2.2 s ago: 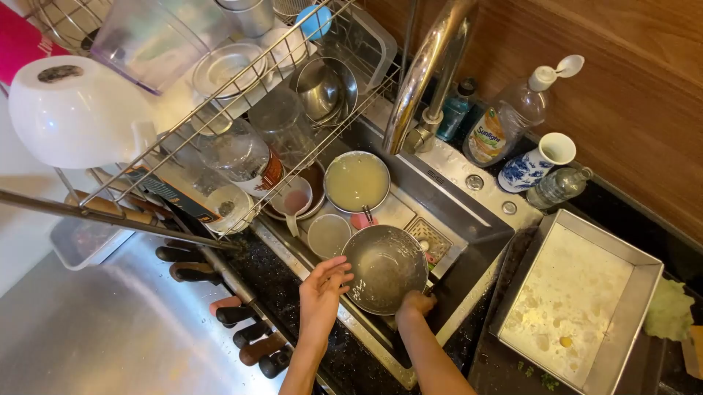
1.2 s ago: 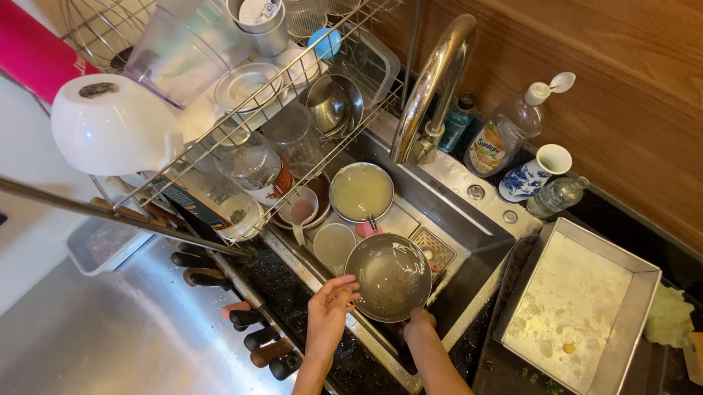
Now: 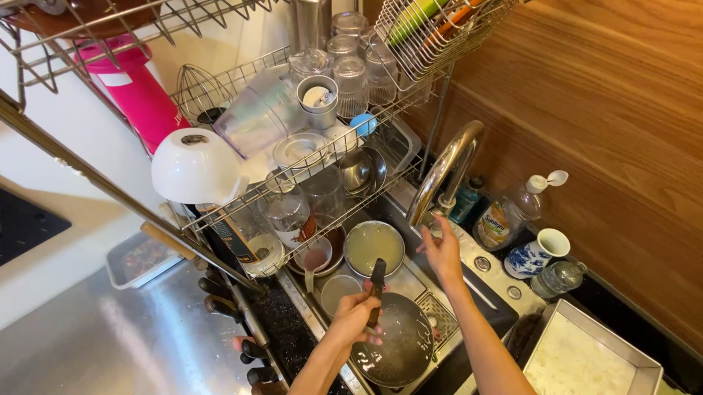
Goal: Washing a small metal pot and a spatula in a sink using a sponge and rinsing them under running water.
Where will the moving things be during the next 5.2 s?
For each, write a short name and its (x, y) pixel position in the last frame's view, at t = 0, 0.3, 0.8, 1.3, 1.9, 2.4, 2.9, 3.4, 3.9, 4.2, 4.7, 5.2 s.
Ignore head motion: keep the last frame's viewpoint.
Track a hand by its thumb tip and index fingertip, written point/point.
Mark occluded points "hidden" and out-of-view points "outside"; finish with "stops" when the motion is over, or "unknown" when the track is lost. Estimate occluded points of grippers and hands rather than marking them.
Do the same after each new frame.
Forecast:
wooden-handled metal spatula: (376, 292) (380, 289) (385, 286) (383, 293) (386, 301) (382, 300) (384, 314) (373, 299) (376, 312) (378, 321) (383, 324) (388, 325)
pale mesh scrubbing sponge: hidden hidden hidden hidden hidden hidden (402, 312) (368, 284) (418, 275) (374, 298) (380, 293) (392, 287)
left hand: (379, 302)/(382, 297) (384, 299)/(386, 297) (388, 296)/(390, 296) (389, 303)/(389, 303) (392, 310)/(395, 310) (385, 315)/(387, 313) (383, 327)/(384, 322) (371, 312)/(382, 318) (373, 335)/(384, 332) (377, 324)/(389, 328) (382, 342)/(396, 347) (387, 342)/(395, 326)
right hand: (423, 226)/(432, 214) (429, 223)/(427, 210) (424, 228)/(425, 216) (435, 234)/(424, 219) (434, 233)/(423, 219) (377, 350)/(379, 361) (407, 304)/(410, 300) (375, 289)/(372, 296) (413, 268)/(423, 281) (385, 285)/(382, 307) (387, 283)/(386, 294) (402, 277)/(405, 286)

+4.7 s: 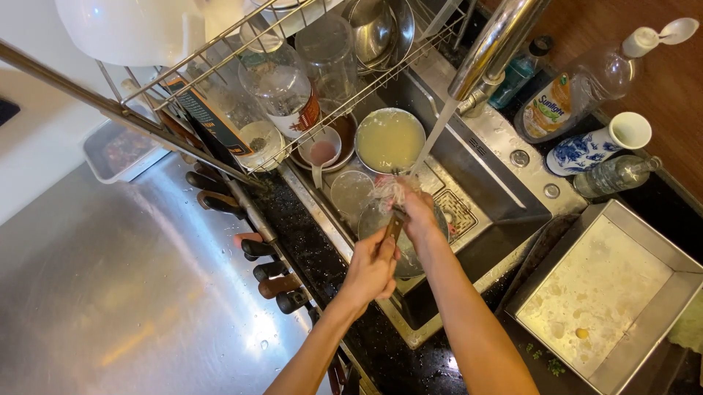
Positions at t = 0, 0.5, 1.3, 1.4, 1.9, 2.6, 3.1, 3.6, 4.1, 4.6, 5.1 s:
wooden-handled metal spatula: (392, 227) (398, 228) (376, 224) (378, 239) (385, 256) (419, 228) (396, 161) (393, 225) (406, 236) (406, 210) (407, 224)
pale mesh scrubbing sponge: (390, 192) (404, 185) (407, 216) (388, 218) (393, 226) (417, 204) (410, 228) hidden hidden hidden hidden
left hand: (390, 245)/(405, 251) (396, 246)/(405, 229) (368, 246)/(380, 257) (375, 250)/(386, 262) (386, 269)/(396, 285) (418, 240)/(421, 218) (399, 163)/(413, 167) (394, 197)/(392, 187) (399, 189)/(406, 204) (401, 169)/(402, 180) (398, 170)/(406, 193)
right hand: (399, 181)/(397, 193) (417, 174)/(419, 184) (417, 198)/(400, 200) (388, 203)/(382, 214) (400, 215)/(394, 216) (413, 194)/(430, 207) (389, 238)/(393, 215) (407, 236)/(404, 261) (409, 247)/(402, 270) (410, 218)/(396, 238) (406, 237)/(391, 248)

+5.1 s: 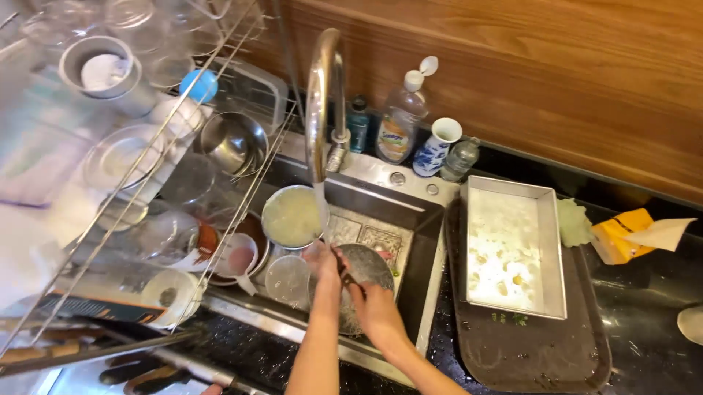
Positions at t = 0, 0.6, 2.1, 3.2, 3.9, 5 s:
wooden-handled metal spatula: (347, 278) (344, 281) (348, 291) (314, 262) (376, 275) (398, 317)
left hand: (316, 235)/(333, 250) (334, 251)/(337, 244) (310, 241)/(329, 245) (322, 249)/(320, 246) (330, 272)/(339, 272) outside
right hand: (353, 289)/(347, 306) (354, 290)/(351, 306) (359, 299)/(353, 311) (326, 175)/(318, 163) (437, 246)/(430, 239) (420, 276)/(407, 266)

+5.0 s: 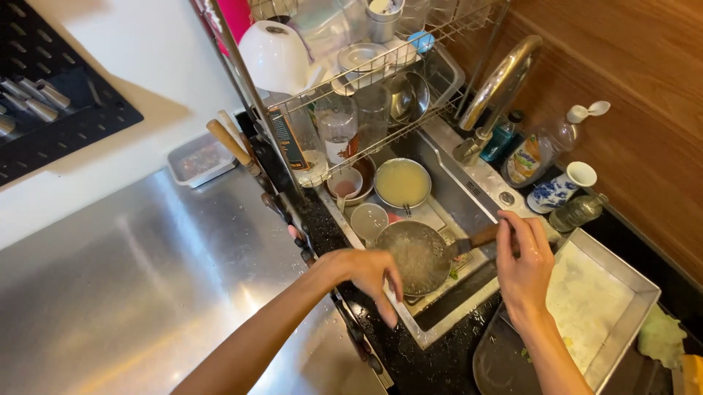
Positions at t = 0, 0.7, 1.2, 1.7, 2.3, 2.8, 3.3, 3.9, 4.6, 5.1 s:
wooden-handled metal spatula: (467, 244) (397, 262) (344, 290) (345, 279) (351, 281) (350, 280) (348, 276) (354, 297) (344, 301) (346, 308)
left hand: (393, 322)/(400, 305) (334, 287)/(325, 285) (329, 290)/(325, 291) (347, 309)/(339, 297) (347, 302)/(330, 296) (354, 304)/(326, 294) (356, 296)/(327, 294) (359, 316)/(336, 308) (348, 320)/(326, 315) (345, 319)/(326, 318)
right hand: (502, 224)/(497, 212) (435, 251)/(431, 236) (369, 281)/(362, 267) (347, 286)/(341, 265) (334, 327)/(342, 302) (337, 327)/(343, 322) (347, 337)/(344, 322) (363, 346)/(364, 357) (355, 351)/(360, 357) (360, 359)/(361, 359)

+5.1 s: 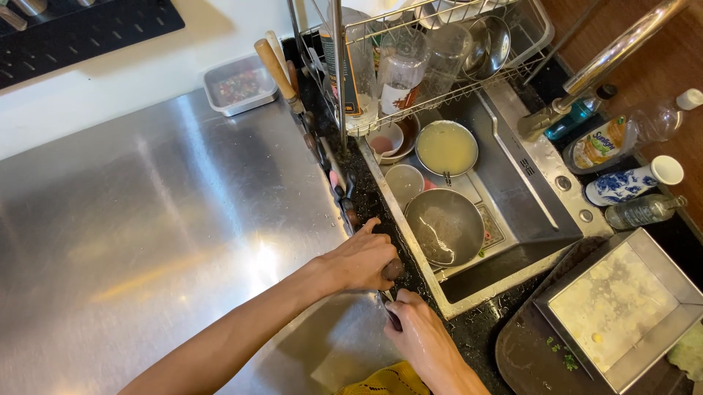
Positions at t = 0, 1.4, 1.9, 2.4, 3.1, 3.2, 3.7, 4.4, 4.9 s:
wooden-handled metal spatula: (392, 270) (392, 267) hidden hidden (385, 254) (385, 254) (385, 254) (389, 253) (395, 280)
dark-handled offset spatula: hidden (438, 304) (412, 318) (414, 317) (412, 324) (412, 324) (413, 317) (397, 319) (397, 313)
left hand: (386, 280)/(370, 276) (389, 282)/(381, 276) (387, 322)/(386, 307) (389, 319)/(381, 306) (397, 310)/(388, 305) (396, 315)/(396, 304) (395, 304)/(390, 292) (405, 334)/(403, 319) (374, 287)/(372, 273)
right hand: (392, 321)/(392, 321) (451, 291)/(449, 308) (403, 316)/(404, 310) (402, 317)/(405, 304) (407, 329)/(409, 317) (406, 328)/(409, 315) (407, 317)/(406, 304) (384, 266)/(390, 238) (395, 289)/(393, 275)

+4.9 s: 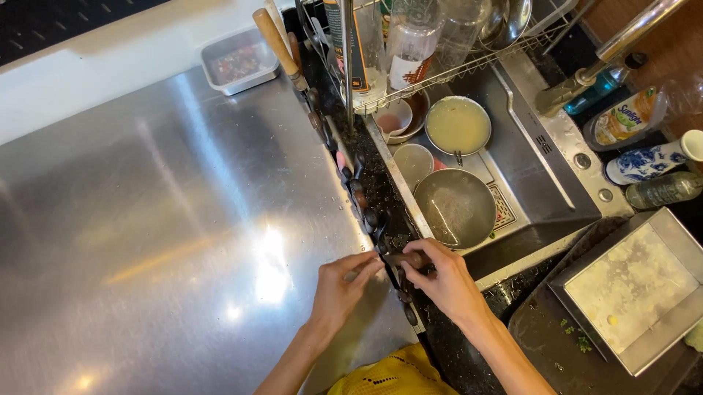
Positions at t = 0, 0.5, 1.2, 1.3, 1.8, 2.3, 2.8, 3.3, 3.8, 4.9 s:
pink silicone spatula: (438, 165) (438, 165) (438, 165) (438, 165) (438, 165) (449, 166) (491, 161) (519, 184) (505, 155) (483, 148)
metal faucet handle: (552, 99) (552, 99) (552, 99) (552, 99) (552, 99) (552, 99) (552, 99) (552, 99) (559, 99) (575, 84)
left hand: (383, 267)/(380, 253) (394, 261)/(389, 239) (396, 234)/(400, 223) (414, 216)/(420, 203) (411, 203)/(414, 199) (452, 194)/(454, 192) (486, 183)/(494, 185) (511, 203)/(518, 204) (490, 179)/(482, 171) (472, 179)/(467, 162)
right hand: (404, 269)/(402, 255) (411, 279)/(395, 255) (454, 262)/(445, 255) (465, 253)/(461, 245) (496, 216)/(508, 201) (482, 225)/(480, 219) (520, 214)/(518, 221) (506, 230)/(503, 213) (558, 88)/(579, 80) (501, 128)/(486, 133)

